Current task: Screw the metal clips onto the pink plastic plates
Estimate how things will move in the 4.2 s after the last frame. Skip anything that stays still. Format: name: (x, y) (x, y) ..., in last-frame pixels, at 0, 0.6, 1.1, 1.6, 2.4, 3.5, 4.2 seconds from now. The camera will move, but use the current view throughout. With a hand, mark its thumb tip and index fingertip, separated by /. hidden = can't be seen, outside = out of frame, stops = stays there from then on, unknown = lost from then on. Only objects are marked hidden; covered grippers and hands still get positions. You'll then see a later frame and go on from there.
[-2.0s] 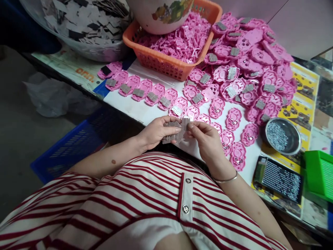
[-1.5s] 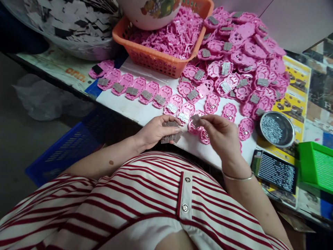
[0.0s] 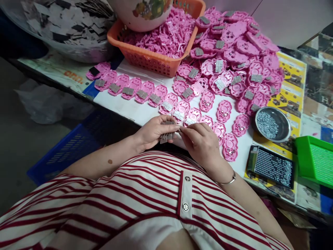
stack of metal clips: (167, 133) (170, 136) (171, 136) (173, 137) (177, 140) (172, 137) (173, 142)
metal clip: (178, 133) (205, 129) (202, 134) hidden hidden (202, 135) (202, 135)
metal clip: hidden hidden hidden hidden (200, 135) (191, 141) (220, 141)
left hand: (180, 126)/(176, 122) (185, 131)/(179, 128) (185, 131)/(179, 126) (186, 126)/(184, 124) (190, 132)/(187, 129) (185, 130)/(179, 125) (186, 134)/(181, 130)
right hand: (181, 132)/(178, 129) (207, 128)/(207, 128) (209, 128)/(210, 129) (178, 134)/(176, 138) (201, 136)/(199, 136) (189, 152)/(190, 142) (227, 149)/(222, 143)

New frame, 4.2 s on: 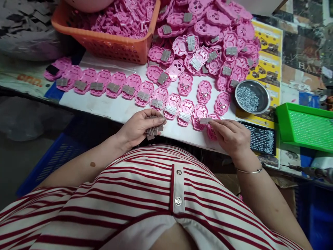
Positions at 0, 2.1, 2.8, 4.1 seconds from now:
stack of metal clips: (154, 129) (160, 136) (167, 133) (158, 138)
metal clip: hidden (223, 130) (216, 131) (216, 131)
left hand: (166, 119)/(161, 115) (174, 126)/(171, 122) (179, 123)/(180, 115) (179, 124)/(174, 124)
right hand: (212, 128)/(208, 123) (221, 130)/(220, 129) (180, 127)/(181, 134) (230, 106)/(226, 106)

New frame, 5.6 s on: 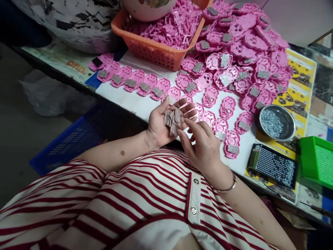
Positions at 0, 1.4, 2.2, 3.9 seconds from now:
stack of metal clips: (172, 119) (173, 132) (175, 129) (169, 131)
metal clip: hidden (234, 112) (226, 113) (226, 113)
metal clip: hidden hidden (186, 126) (212, 101)
left hand: (173, 93)/(187, 101) (184, 123)/(191, 125) (186, 120)/(193, 112) (187, 120)/(188, 118)
right hand: (180, 132)/(184, 119) (238, 113)/(233, 112) (185, 125)/(182, 128) (212, 103)/(213, 100)

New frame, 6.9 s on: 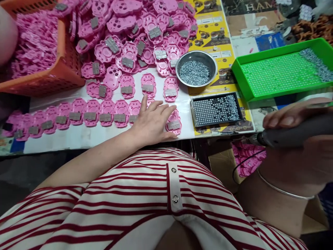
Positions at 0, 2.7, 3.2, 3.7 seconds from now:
grey electric screwdriver: (304, 132) hidden hidden (249, 134)
pink plastic plate: (173, 122) (173, 122) (173, 122) (183, 124)
left hand: (176, 134)/(176, 107) (197, 134)/(198, 132) (193, 133)/(192, 134) (187, 131)/(186, 132)

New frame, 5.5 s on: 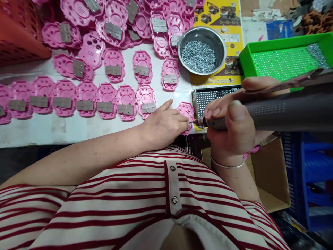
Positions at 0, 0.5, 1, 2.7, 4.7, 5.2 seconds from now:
grey electric screwdriver: hidden hidden (270, 115) hidden (259, 120) (280, 126)
left hand: (183, 127)/(183, 130) (182, 126)/(181, 129) (183, 125)/(181, 128) (190, 131)/(188, 130) (182, 129)/(184, 118) (183, 129)/(183, 117)

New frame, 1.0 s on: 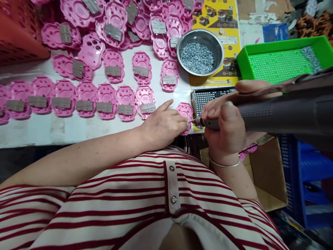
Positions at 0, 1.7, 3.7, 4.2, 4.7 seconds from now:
grey electric screwdriver: (265, 115) hidden (255, 120) (275, 125) (283, 125)
left hand: (182, 125)/(181, 128) (189, 131)/(187, 130) (181, 129)/(183, 118) (182, 129)/(182, 117) (185, 131)/(182, 115)

